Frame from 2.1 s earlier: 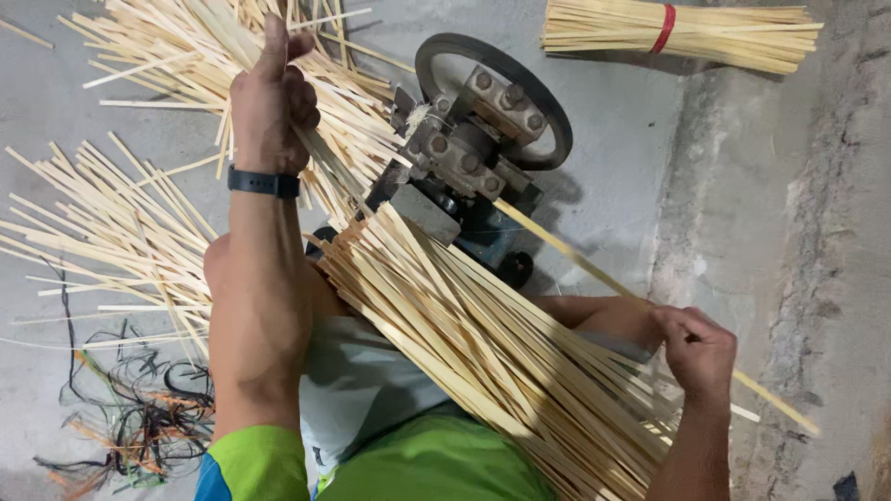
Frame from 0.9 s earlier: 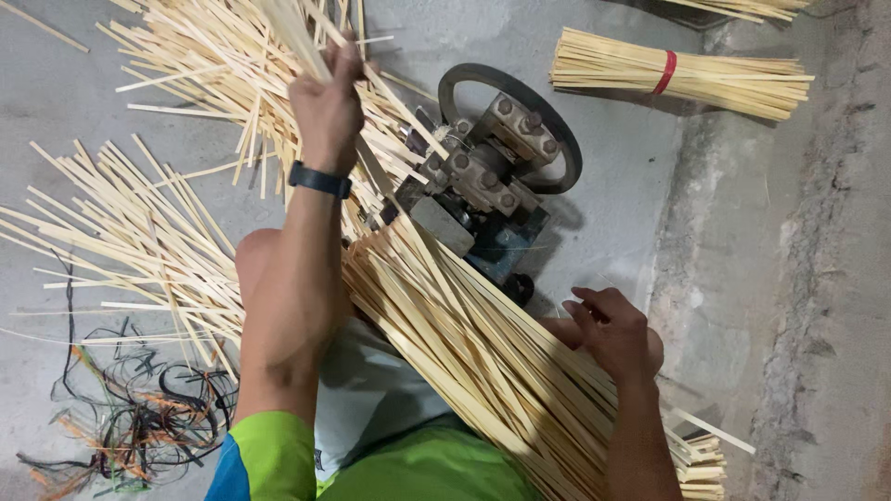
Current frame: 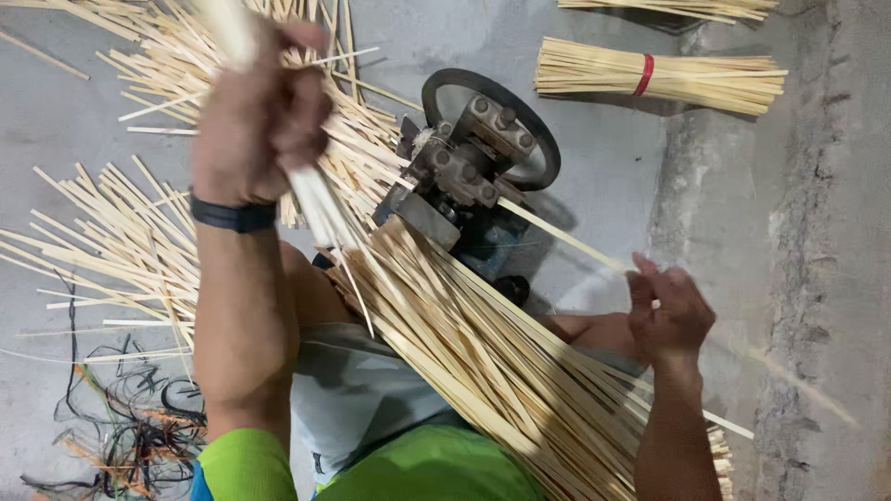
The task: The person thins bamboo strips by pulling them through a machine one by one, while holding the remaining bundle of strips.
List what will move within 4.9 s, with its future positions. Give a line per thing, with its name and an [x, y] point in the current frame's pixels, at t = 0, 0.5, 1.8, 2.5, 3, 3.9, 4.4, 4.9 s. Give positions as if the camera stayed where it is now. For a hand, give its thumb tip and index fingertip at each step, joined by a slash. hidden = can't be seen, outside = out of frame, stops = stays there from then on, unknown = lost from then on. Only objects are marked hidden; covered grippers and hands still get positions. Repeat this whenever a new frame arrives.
bunch of thin bamboo strips: [276, 118] [317, 107] [343, 132] [340, 126] [343, 117] [357, 116] [315, 103] [335, 116]
bamboo strip: [668, 296] [566, 247] hidden hidden hidden hidden hidden hidden
bamboo strip: hidden hidden hidden [645, 317] [665, 321] [465, 183] hidden hidden
bamboo strip: hidden hidden hidden hidden hidden hidden [625, 340] [626, 293]
left hand: [264, 33]/[322, 53] [359, 87]/[359, 99] [353, 81]/[361, 83] [353, 79]/[370, 94] [366, 83]/[375, 97] [382, 88]/[386, 108] [304, 50]/[330, 65] [366, 81]/[365, 99]
right hand: [629, 268]/[634, 253] [548, 238]/[554, 233] [546, 322]/[548, 318] [640, 309]/[637, 300] [618, 300]/[629, 292] [569, 275]/[571, 268] [593, 326]/[593, 317] [577, 269]/[585, 254]

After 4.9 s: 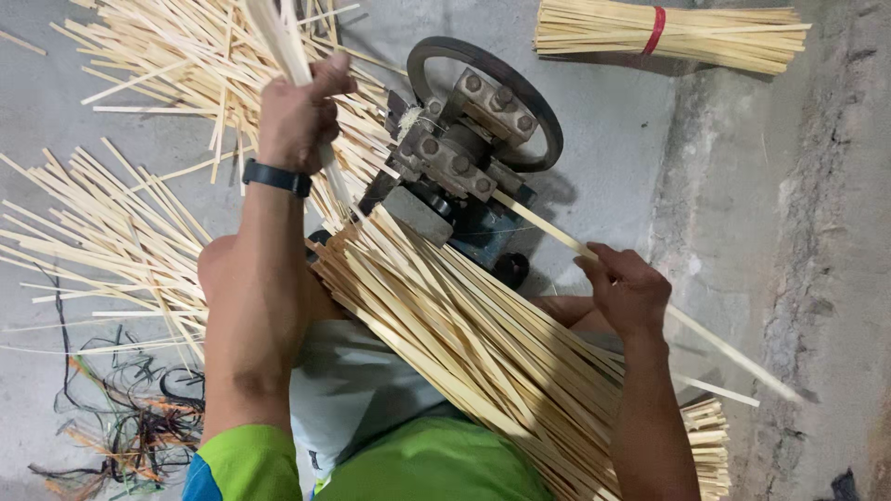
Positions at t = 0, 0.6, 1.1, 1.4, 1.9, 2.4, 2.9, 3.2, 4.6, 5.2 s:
bunch of thin bamboo strips: [306, 100] [322, 100] [249, 94] [227, 91] [282, 99] [325, 94] [279, 87] [273, 82] [294, 96] [238, 91]
bamboo strip: [633, 288] [336, 65] [264, 115] hidden hidden hidden hidden hidden hidden hidden
bamboo strip: hidden hidden hidden [628, 341] [649, 298] [416, 136] hidden hidden hidden hidden
bamboo strip: hidden hidden hidden hidden hidden hidden hidden [602, 351] [329, 64] hidden
left hand: [339, 58]/[340, 78] [347, 53]/[355, 72] [219, 31]/[250, 31] [205, 23]/[228, 31] [312, 49]/[313, 62] [352, 60]/[364, 82] [264, 28]/[295, 40] [257, 26]/[284, 42] [309, 40]/[320, 62] [245, 35]/[251, 40]
right hand: [581, 262]/[590, 245] [534, 320]/[536, 309] [566, 320]/[567, 317] [601, 328]/[600, 315] [614, 280]/[625, 270] [584, 272]/[589, 268] [530, 328]/[531, 312] [554, 323]/[552, 305] [535, 326]/[534, 319] [628, 296]/[625, 294]

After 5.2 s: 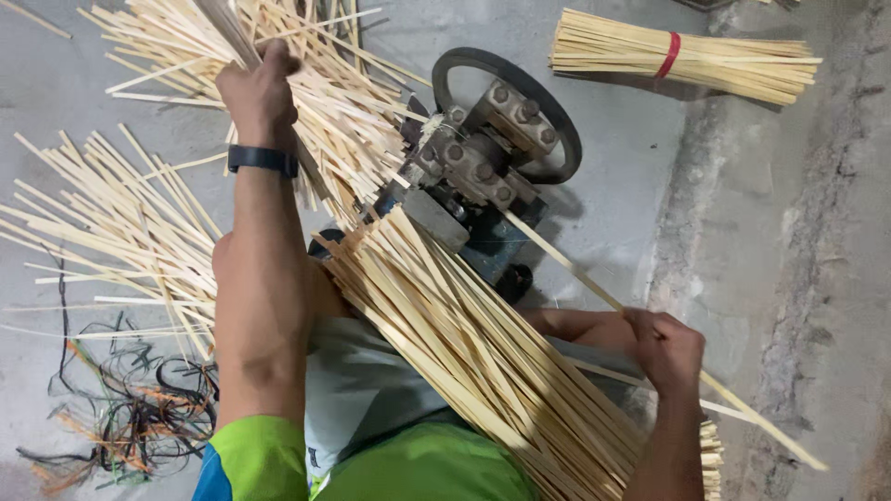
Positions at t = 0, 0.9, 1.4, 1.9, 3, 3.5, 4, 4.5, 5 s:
bunch of thin bamboo strips: [265, 86] [328, 88] [367, 136] [217, 193] hidden hidden hidden hidden hidden
bamboo strip: [661, 341] [369, 64] [425, 184] hidden hidden hidden hidden hidden hidden
bamboo strip: hidden hidden hidden hidden [470, 177] [335, 67] [312, 76] hidden hidden
bamboo strip: hidden hidden hidden hidden hidden hidden [598, 348] [642, 303] [425, 126]
left hand: [277, 33]/[281, 38] [355, 45]/[361, 61] [419, 148]/[437, 148] [217, 256]/[253, 248] [323, 91]/[284, 69] [377, 94]/[378, 96] [276, 32]/[300, 36] [338, 50]/[332, 47] [386, 67]/[395, 82]
right hand: [633, 310]/[630, 308] [571, 282]/[581, 280] [541, 251]/[547, 218] [728, 286]/[710, 292] [612, 276]/[612, 271] [525, 342]/[529, 342] [580, 336]/[580, 328] [606, 279]/[609, 273] [577, 262]/[582, 261]

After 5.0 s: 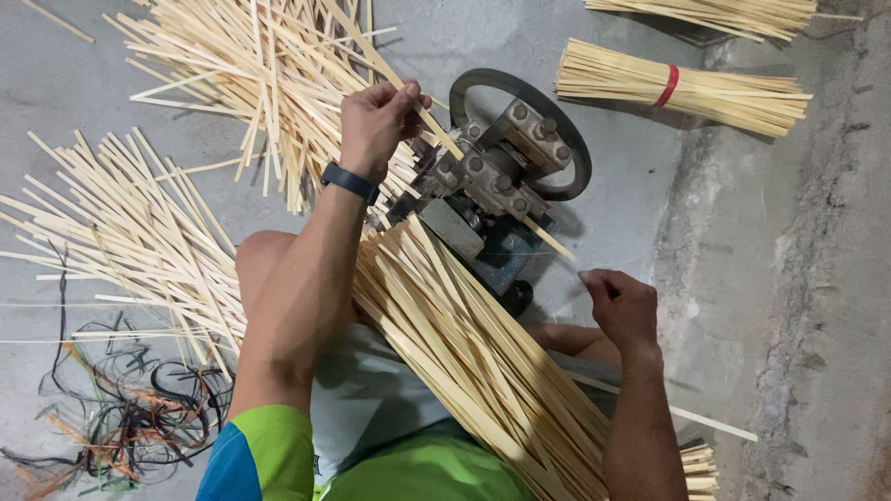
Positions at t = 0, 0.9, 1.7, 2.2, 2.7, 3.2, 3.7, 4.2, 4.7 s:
small bunch of thin bamboo strips: hidden hidden hidden hidden hidden hidden hidden [330, 76] [355, 105]
bamboo strip: hidden [653, 343] [420, 111] [319, 76] hidden hidden hidden hidden hidden
bamboo strip: hidden hidden hidden [572, 356] [630, 363] [626, 298] [393, 75] hidden hidden
bamboo strip: hidden hidden hidden hidden hidden hidden hidden [650, 350] [572, 258]
left hand: [413, 83]/[419, 97] [302, 44]/[318, 54] [410, 79]/[417, 83] [283, 31]/[310, 19] [302, 49]/[269, 37] [409, 78]/[392, 71] [413, 74]/[425, 84] [328, 44]/[346, 46] [399, 81]/[404, 87]
right hand: [584, 276]/[589, 275] [639, 330]/[637, 324] [555, 299]/[557, 292] [561, 347]/[558, 333] [617, 355]/[617, 354] [607, 287]/[610, 284] [557, 323]/[557, 308] [630, 338]/[629, 324] [582, 276]/[586, 266]

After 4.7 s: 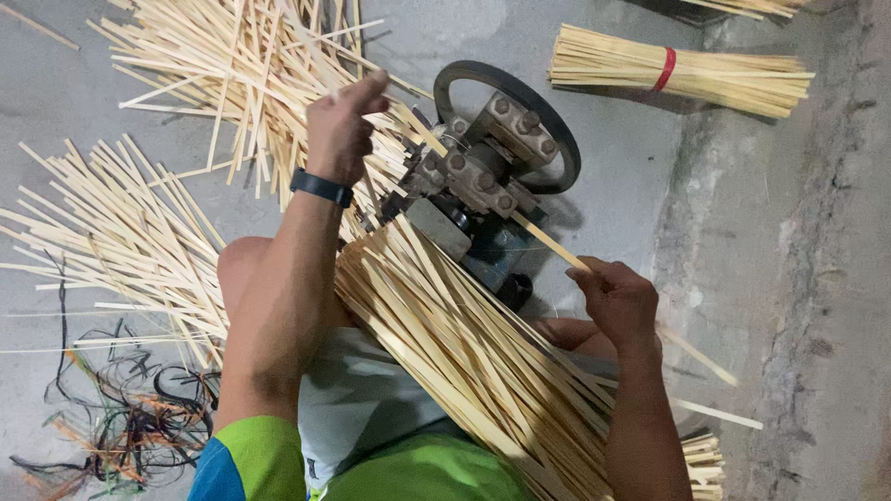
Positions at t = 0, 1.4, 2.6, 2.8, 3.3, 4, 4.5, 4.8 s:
small bunch of thin bamboo strips: [331, 104] [259, 84] [305, 89] [280, 90] [281, 82] [354, 96] [295, 85] [323, 87]
bamboo strip: hidden [652, 342] [340, 82] [305, 91] hidden hidden hidden hidden
bamboo strip: hidden hidden [627, 349] [656, 338] [651, 315] [372, 81] hidden hidden
bamboo strip: hidden hidden hidden hidden hidden hidden [635, 353] [669, 350]
left hand: [376, 77]/[382, 84] [260, 39]/[289, 60] [317, 43]/[338, 49] [273, 36]/[309, 28] [320, 59]/[319, 61] [378, 68]/[393, 73] [285, 35]/[321, 38] [298, 33]/[346, 60]
right hand: [574, 271]/[578, 261] [647, 340]/[645, 331] [600, 338]/[601, 328] [641, 330]/[645, 323] [614, 294]/[621, 288] [541, 344]/[542, 337] [612, 339]/[612, 332] [655, 336]/[655, 331]

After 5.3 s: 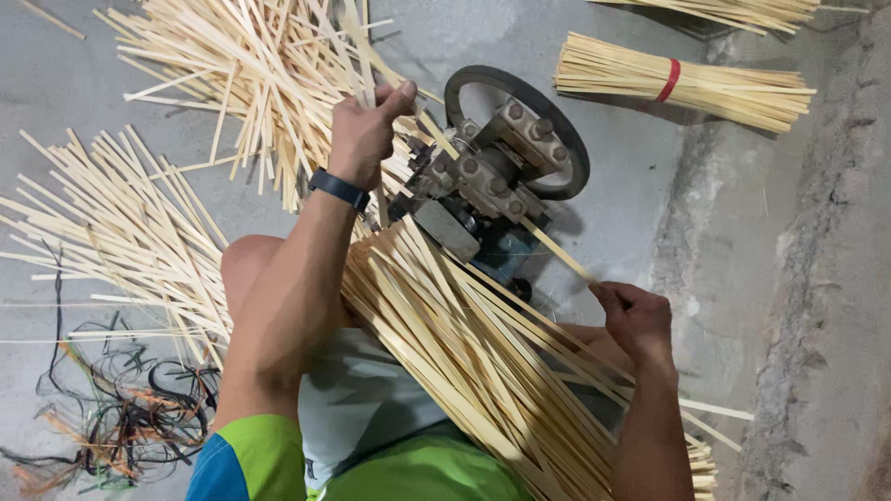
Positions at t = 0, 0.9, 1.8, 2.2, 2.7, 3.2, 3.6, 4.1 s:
small bunch of thin bamboo strips: [368, 104] [293, 77] [368, 105] [358, 99] [302, 79] [324, 87] [355, 98] [280, 78]
bamboo strip: [466, 164] [327, 96] hidden hidden hidden hidden hidden hidden
bamboo strip: hidden [661, 351] [571, 260] [411, 106] hidden hidden hidden hidden
bamboo strip: hidden hidden hidden hidden [632, 348] [576, 269] [427, 124] [312, 88]
left hand: [409, 86]/[409, 103] [297, 43]/[326, 44] [417, 83]/[413, 99] [396, 74]/[404, 82] [313, 45]/[336, 42] [371, 65]/[371, 80] [396, 72]/[404, 88] [278, 28]/[308, 21]
right hand: [596, 288]/[601, 285] [636, 334]/[637, 326] [587, 279]/[595, 269] [577, 298]/[586, 283] [621, 347]/[621, 337] [592, 287]/[599, 280] [585, 303]/[586, 294] [619, 347]/[619, 340]

